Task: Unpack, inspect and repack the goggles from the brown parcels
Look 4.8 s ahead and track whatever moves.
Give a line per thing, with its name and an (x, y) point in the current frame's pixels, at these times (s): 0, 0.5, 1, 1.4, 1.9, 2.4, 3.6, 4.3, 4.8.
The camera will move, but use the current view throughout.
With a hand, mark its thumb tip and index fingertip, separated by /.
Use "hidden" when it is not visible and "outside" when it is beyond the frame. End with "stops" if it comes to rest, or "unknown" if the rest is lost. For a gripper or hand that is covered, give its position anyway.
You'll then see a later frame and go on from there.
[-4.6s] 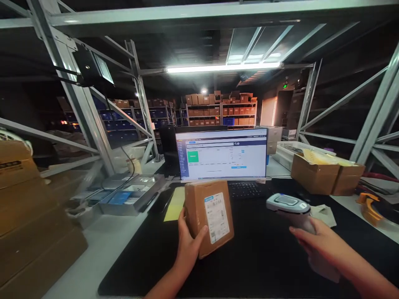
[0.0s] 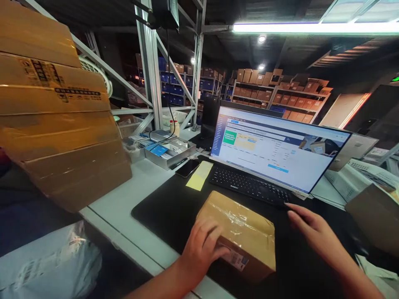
brown cardboard parcel with white shipping label: (238, 235) (239, 237) (239, 235) (238, 231) (241, 233) (246, 234) (233, 236) (234, 237) (225, 222)
slim black utility knife: (294, 212) (224, 202) (268, 222) (331, 256) (270, 196) (254, 203) (256, 200) (305, 262) (326, 235)
left hand: (227, 250)/(221, 232) (224, 243)/(222, 233) (227, 234)/(222, 234) (232, 227)/(230, 215) (237, 243)/(228, 220) (240, 234)/(225, 223) (214, 253)/(220, 242) (240, 215)/(243, 207) (228, 200)/(232, 186)
right hand: (288, 212)/(282, 205) (235, 207)/(227, 204) (281, 226)/(274, 223) (339, 260)/(322, 253) (262, 207)/(264, 194) (250, 214)/(247, 204) (253, 212)/(252, 205) (331, 281)/(296, 253) (339, 248)/(326, 230)

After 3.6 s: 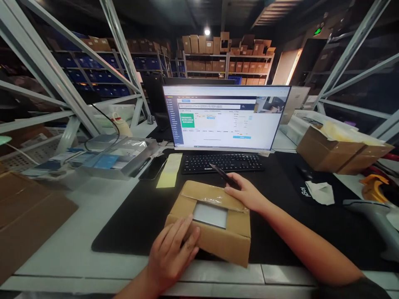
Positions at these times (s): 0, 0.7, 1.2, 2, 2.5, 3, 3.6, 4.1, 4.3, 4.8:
brown cardboard parcel with white shipping label: (211, 221) (214, 220) (201, 211) (196, 215) stops
slim black utility knife: (226, 177) (273, 213) (285, 182) (204, 254) (215, 249) (191, 267) (230, 241) (232, 241) (230, 244) (218, 239)
left hand: (194, 247)/(198, 234) (214, 198)/(217, 187) (197, 190)/(200, 173) (185, 197)/(180, 192) (178, 197)/(176, 192) (184, 197)/(180, 195) (180, 195)/(180, 186) (179, 197)/(182, 183) (179, 197)/(181, 182) (179, 198)/(182, 190)
right hand: (225, 190)/(223, 183) (291, 218)/(265, 209) (294, 189)/(284, 179) (229, 259)/(205, 243) (244, 263)/(217, 243) (221, 275)/(195, 259) (261, 256)/(235, 238) (265, 262)/(237, 236) (260, 259)/(232, 239) (247, 255)/(221, 237)

